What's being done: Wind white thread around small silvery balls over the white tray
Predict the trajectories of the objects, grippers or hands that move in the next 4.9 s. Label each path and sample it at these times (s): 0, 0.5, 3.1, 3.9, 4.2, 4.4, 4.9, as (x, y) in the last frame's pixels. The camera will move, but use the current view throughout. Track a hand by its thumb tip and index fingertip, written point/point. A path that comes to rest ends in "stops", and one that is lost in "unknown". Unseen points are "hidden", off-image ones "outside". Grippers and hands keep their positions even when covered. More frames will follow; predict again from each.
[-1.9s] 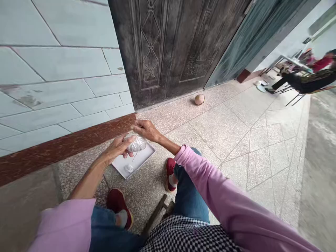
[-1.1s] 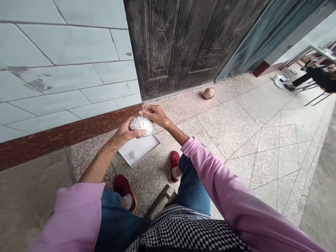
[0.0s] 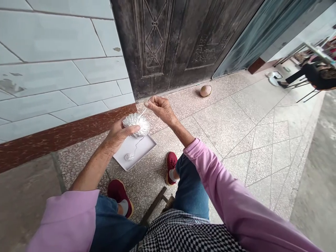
large white thread ball: (136, 125) (121, 121) (121, 127) (131, 124) (129, 123) (120, 120) (106, 118)
small white thread ball: (129, 157) (129, 157) (136, 153) (137, 153) (137, 153) (136, 154) (132, 158)
left hand: (142, 129)/(138, 118) (123, 121)/(124, 112) (130, 130)/(123, 120) (137, 126)/(134, 115) (130, 125)/(131, 114) (120, 120)/(119, 109) (119, 123)/(103, 110)
right hand: (131, 96)/(153, 104) (127, 118)/(139, 123) (117, 112)/(133, 118) (128, 101)/(147, 111) (129, 107)/(141, 115) (130, 113)/(137, 120) (106, 111)/(123, 122)

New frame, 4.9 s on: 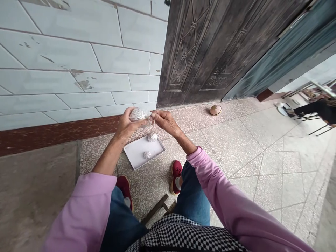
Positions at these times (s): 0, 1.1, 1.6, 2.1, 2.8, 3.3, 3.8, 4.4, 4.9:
large white thread ball: (140, 116) (158, 117) (143, 114) (146, 117) (151, 121) (140, 115) (158, 125) (153, 120) (140, 118)
small white thread ball: (147, 155) (154, 149) (147, 152) (147, 154) (143, 160) (147, 156) (156, 145) (154, 146) (153, 146)
left hand: (150, 121)/(138, 110) (157, 113)/(157, 112) (150, 118)/(138, 109) unknown
right hand: (144, 110)/(152, 121) (160, 106)/(167, 117) (141, 127)/(147, 134) (159, 108)/(168, 118) (152, 110)/(160, 119) (136, 126)/(145, 134) (159, 105)/(165, 118) unknown

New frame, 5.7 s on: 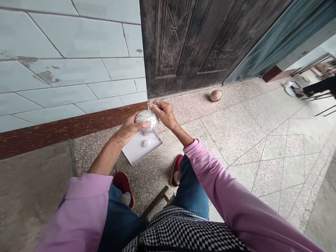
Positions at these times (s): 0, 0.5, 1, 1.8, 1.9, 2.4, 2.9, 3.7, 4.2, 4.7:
large white thread ball: (146, 121) (132, 113) (137, 116) (144, 120) (145, 120) (134, 116) (127, 112) (148, 127) (126, 113) hidden
small white thread ball: (146, 143) (143, 145) (140, 150) (142, 150) (141, 150) (139, 153) (140, 153) (142, 149) (143, 152) (156, 143)
left hand: (153, 124)/(150, 114) (131, 112)/(132, 106) unknown
right hand: (142, 100)/(155, 111) (136, 112)/(145, 120) (135, 107)/(149, 116) (137, 99)/(156, 110) (137, 98)/(156, 109) (133, 102)/(148, 113) (129, 123)/(144, 129) (141, 106)/(157, 116) (127, 127)/(140, 133) (136, 106)/(149, 118)

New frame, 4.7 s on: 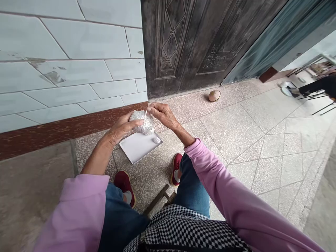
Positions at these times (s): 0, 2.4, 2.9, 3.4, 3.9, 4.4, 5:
large white thread ball: hidden (132, 108) (138, 118) (144, 123) (131, 110) (132, 114) (143, 124)
small white thread ball: (156, 140) (155, 140) (153, 138) (145, 141) (147, 141) (145, 142) (151, 141)
right hand: (137, 104)/(149, 115) (131, 115)/(145, 123) (137, 106)/(151, 116) (137, 108)/(152, 114) (141, 115)/(146, 120) (142, 123)/(144, 128) (136, 115)/(150, 121)

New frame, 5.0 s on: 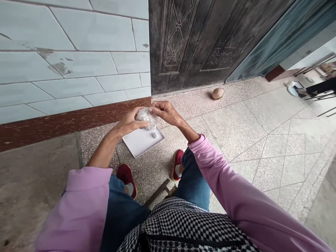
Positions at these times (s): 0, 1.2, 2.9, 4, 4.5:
large white thread ball: (146, 118) hidden (143, 114) (136, 105) (146, 119)
small white thread ball: (154, 134) (143, 142) (138, 152) (135, 148) (149, 143)
right hand: (140, 109)/(153, 115) (133, 114)/(146, 121) (138, 102)/(154, 113) (135, 116)/(145, 122) (140, 103)/(155, 111)

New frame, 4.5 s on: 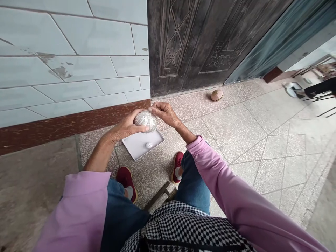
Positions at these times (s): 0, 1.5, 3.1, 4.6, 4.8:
large white thread ball: (145, 121) (139, 114) (137, 110) (140, 111) (147, 119)
small white thread ball: (149, 145) (150, 143) (152, 141) (164, 127) (167, 132)
left hand: (149, 126)/(147, 114) (145, 118)/(142, 107) (143, 114)/(139, 106) (145, 118)/(141, 105) (149, 127)/(150, 113)
right hand: (140, 106)/(155, 114) (137, 104)/(152, 113) (133, 112)/(146, 119) (134, 109)/(152, 116) (138, 108)/(156, 111)

